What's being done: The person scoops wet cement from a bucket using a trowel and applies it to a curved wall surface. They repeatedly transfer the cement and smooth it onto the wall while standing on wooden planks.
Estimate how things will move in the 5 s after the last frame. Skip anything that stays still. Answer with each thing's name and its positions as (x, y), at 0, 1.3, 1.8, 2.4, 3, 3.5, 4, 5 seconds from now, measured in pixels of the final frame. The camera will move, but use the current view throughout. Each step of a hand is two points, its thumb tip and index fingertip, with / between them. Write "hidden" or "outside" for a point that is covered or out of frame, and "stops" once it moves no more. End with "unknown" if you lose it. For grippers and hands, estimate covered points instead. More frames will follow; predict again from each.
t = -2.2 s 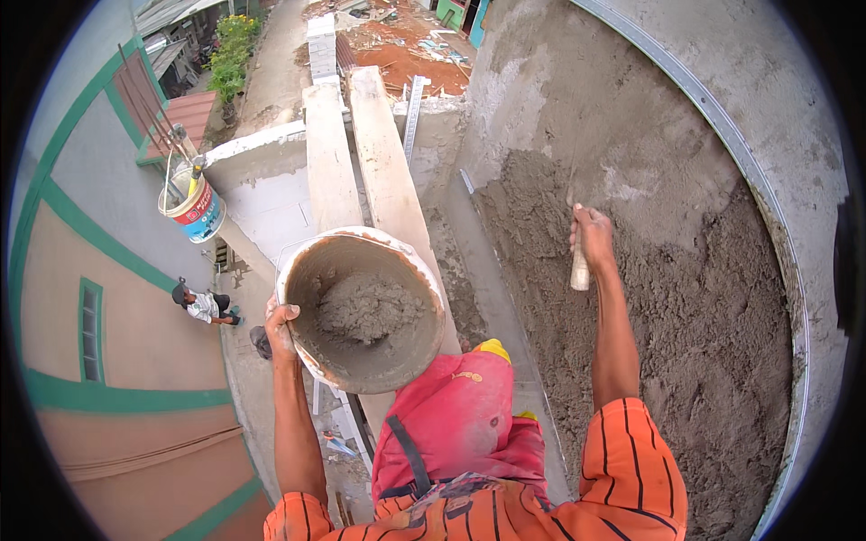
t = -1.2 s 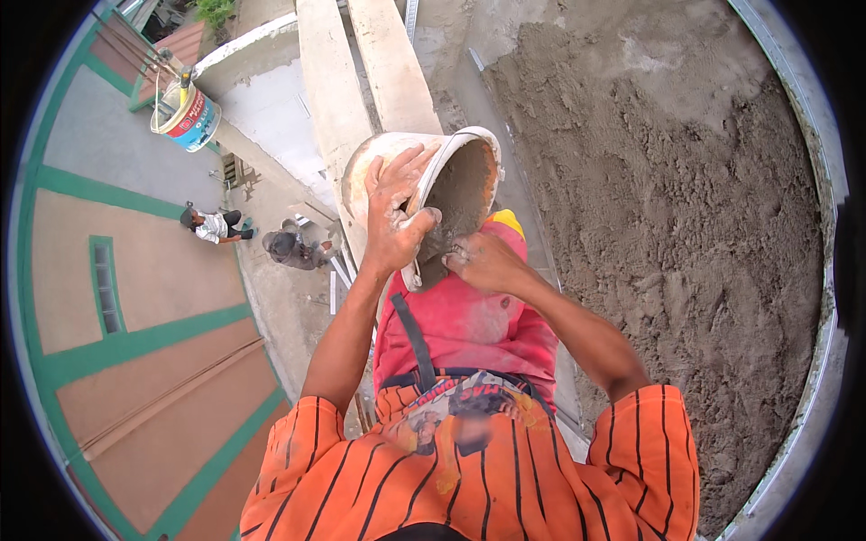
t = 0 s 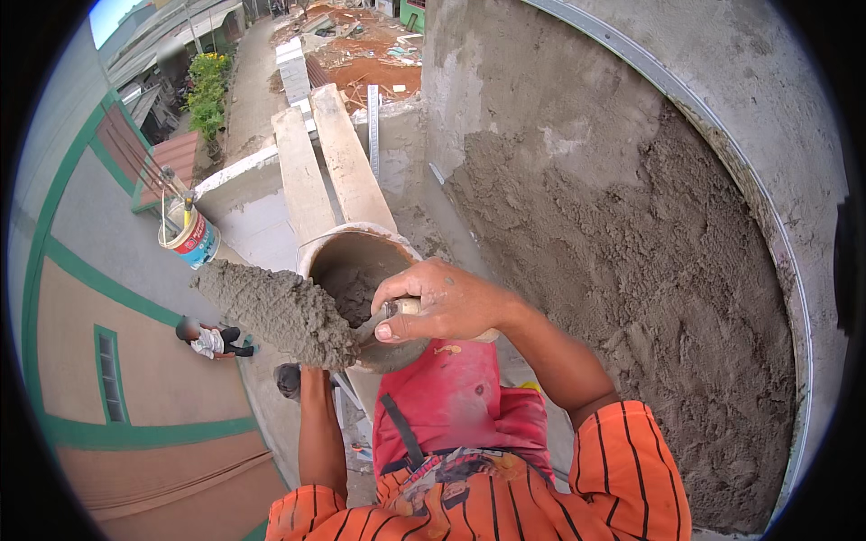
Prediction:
white cement bucket: (363, 291) (386, 296) (379, 298) (379, 297) (390, 316) (383, 303) (380, 300) (374, 303)
wooden-handled trowel: (338, 329) (552, 210) (555, 223) (578, 295) (468, 296) (414, 326) (441, 312) (793, 293)
left hand: (317, 312)/(314, 290) (351, 302)/(350, 259) (337, 309)/(332, 262) (337, 296)/(340, 258) (385, 323)/(380, 274) (365, 306)/(356, 266) (346, 306)/(339, 267) (330, 314)/(329, 273)
right hand: (385, 329)/(388, 318) (553, 222)/(562, 227) (572, 265)/(585, 258) (586, 324)/(591, 328) (488, 322)/(494, 313) (436, 346)/(446, 342) (475, 336)/(483, 321) (779, 307)/(764, 312)

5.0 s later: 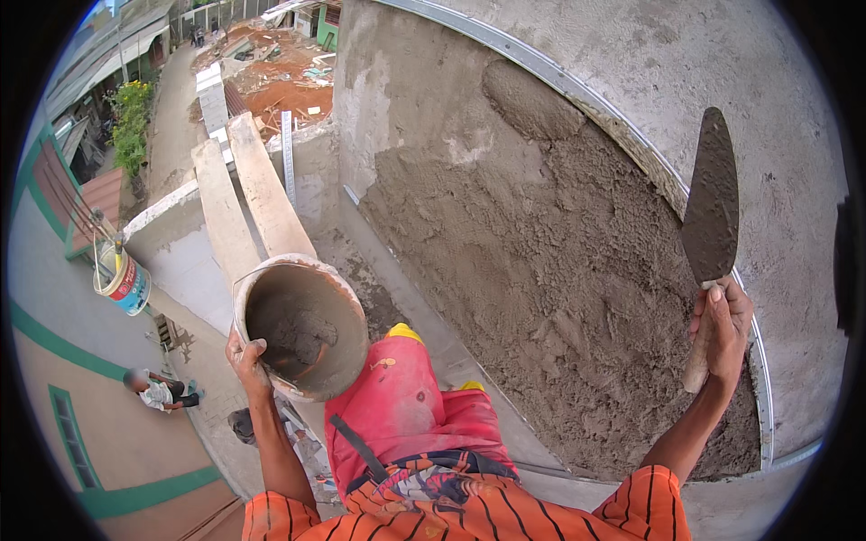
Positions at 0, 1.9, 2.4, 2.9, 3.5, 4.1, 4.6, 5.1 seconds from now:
white cement bucket: (300, 327) (314, 326) (317, 332) (303, 319) (319, 317) (315, 311) (315, 311) (303, 322)
wooden-handled trowel: (710, 250) (428, 304) (350, 370) (358, 318) (525, 207) (522, 187) (623, 239) (532, 225)
left hand: (261, 343)/(255, 304) (281, 330)/(276, 291) (334, 337)/(320, 299) (272, 319)/(260, 287) (291, 312)/(280, 280) (278, 308)/(271, 277) (278, 308)/(274, 276) (269, 322)/(261, 288)
right hand: (696, 265)/(683, 273) (474, 321)/(481, 320) (366, 375)/(372, 364) (384, 344)/(392, 336) (558, 238)/(554, 250) (536, 205)/(538, 214) (633, 285)/(647, 281) (535, 255)/(534, 269)

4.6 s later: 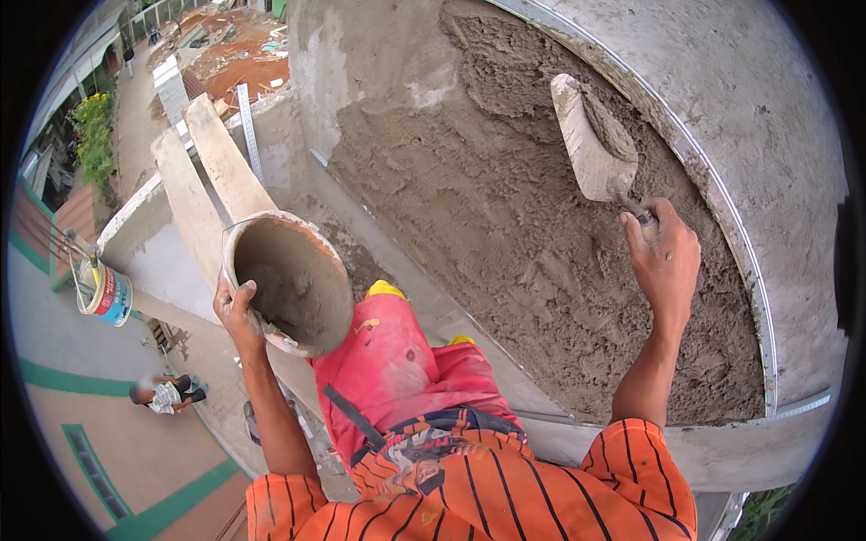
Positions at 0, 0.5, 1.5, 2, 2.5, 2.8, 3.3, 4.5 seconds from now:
white cement bucket: (287, 283) (276, 297) (303, 308) (265, 304) (241, 303) (248, 327) (273, 312) (290, 316)
wooden-handled trowel: (609, 169) (506, 160) (337, 315) (289, 307) (255, 352) (472, 132) (389, 222) (308, 347)
left hand: (249, 287)/(241, 254) (241, 303)/(229, 269) (288, 328)/(274, 266) (222, 328)/(200, 282) (196, 367)/(181, 336) (204, 367)/(189, 331) (226, 324)/(218, 288) (252, 289)/(256, 264)
right hand: (625, 218)/(639, 214) (512, 192)/(513, 207) (367, 316)/(374, 306) (330, 329)/(331, 311) (311, 344)/(308, 327) (488, 151)/(491, 168) (422, 262)/(427, 249) (341, 361)/(336, 343)

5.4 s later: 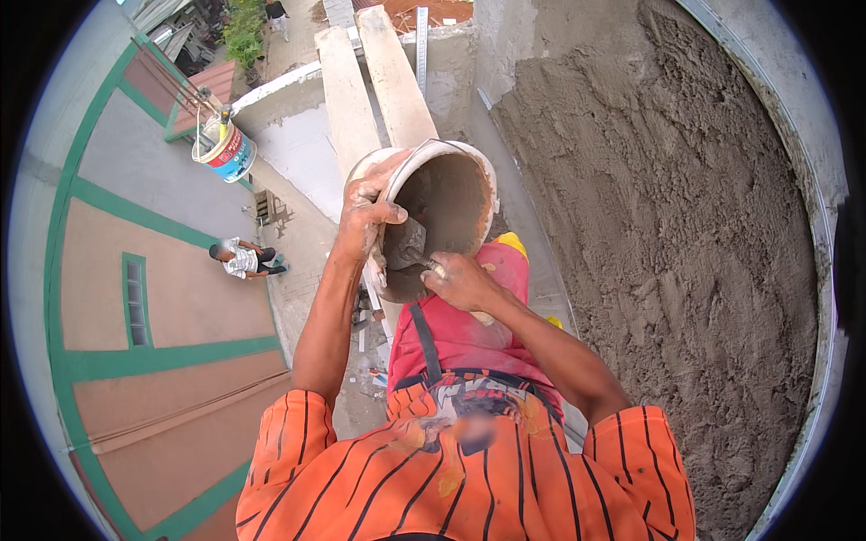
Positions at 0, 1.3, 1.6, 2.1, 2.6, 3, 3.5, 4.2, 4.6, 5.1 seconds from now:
white cement bucket: (425, 216) (380, 205) (405, 202) (403, 199) (404, 233) (399, 200) (403, 199) (393, 202) (382, 217) (411, 206)
wooden-handled trowel: (417, 257) (760, 189) (645, 130) (740, 172) (481, 139) (731, 40) (650, 2) (597, 100) (593, 147) (427, 243)
left hand: (397, 218)/(415, 160) (328, 212)/(330, 172) (355, 201)/(359, 162) (358, 194)/(361, 156) (361, 200)/(363, 168) (357, 200)/(359, 159) (362, 195)/(363, 154) (349, 195)/(355, 156) (344, 184)/(355, 166) (395, 166)/(404, 150)
right hand: (433, 276)/(441, 270) (752, 222)/(737, 218) (657, 150)/(660, 158) (756, 215)/(759, 221) (630, 117)/(626, 116) (751, 61)/(744, 83) (662, 13)/(667, 24) (660, 111)/(668, 118) (607, 176)/(603, 204) (460, 269)/(461, 254)

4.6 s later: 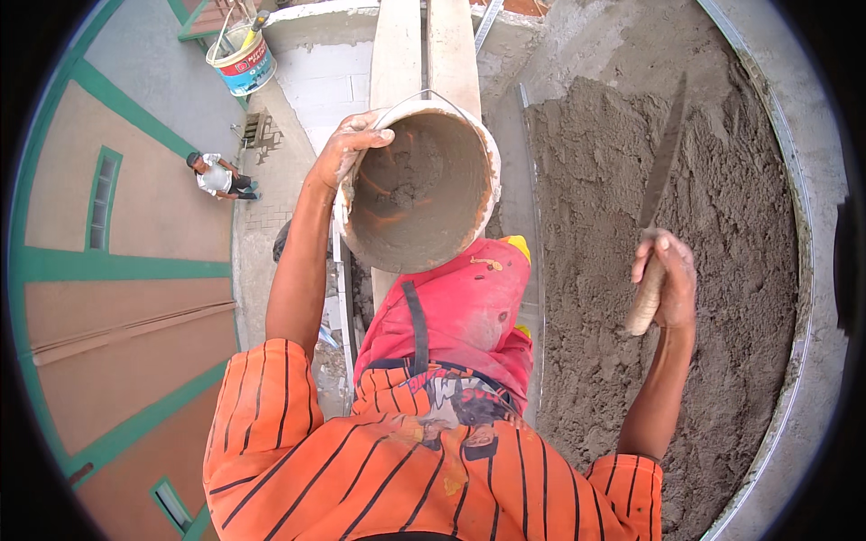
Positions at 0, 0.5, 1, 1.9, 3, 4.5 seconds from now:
white cement bucket: (417, 187) (451, 185) (448, 185) (523, 221) (411, 149) (417, 155)
wooden-handled trowel: (655, 203) (444, 224) (462, 176) (494, 230) (567, 135) (764, 239)
left hand: (389, 137)/(405, 122) (450, 138)/(460, 124) (448, 158)/(462, 125) (498, 226)/(543, 176) (362, 145)/(362, 110) (370, 149)/(375, 110)
right hand: (658, 235)/(642, 256) (470, 261)/(476, 247) (478, 243)/(482, 226) (504, 260)/(509, 243) (614, 174)/(595, 174) (756, 281)/(763, 282)

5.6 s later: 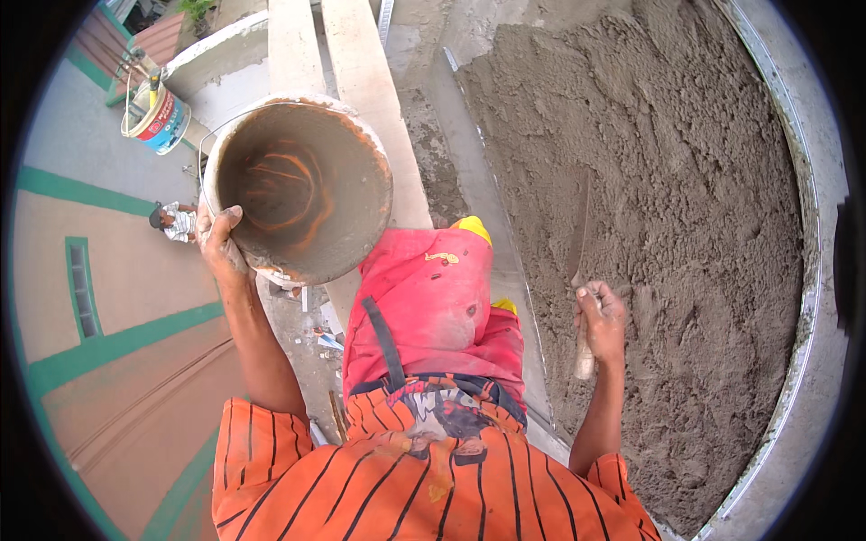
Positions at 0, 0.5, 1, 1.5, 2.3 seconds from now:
white cement bucket: (298, 189) (221, 286) (305, 355) (161, 314) (214, 229)
wooden-handled trowel: (579, 264) hidden hidden hidden (483, 163)
left hand: (241, 209)/(233, 163) (197, 326)/(176, 303) (285, 375)/(280, 372) (153, 344)/(160, 350) (342, 221)/(319, 219)
right hand: (585, 292)/(583, 298) (534, 315)/(533, 317) (520, 317)/(522, 323) (519, 321)/(521, 327) (479, 199)/(490, 193)

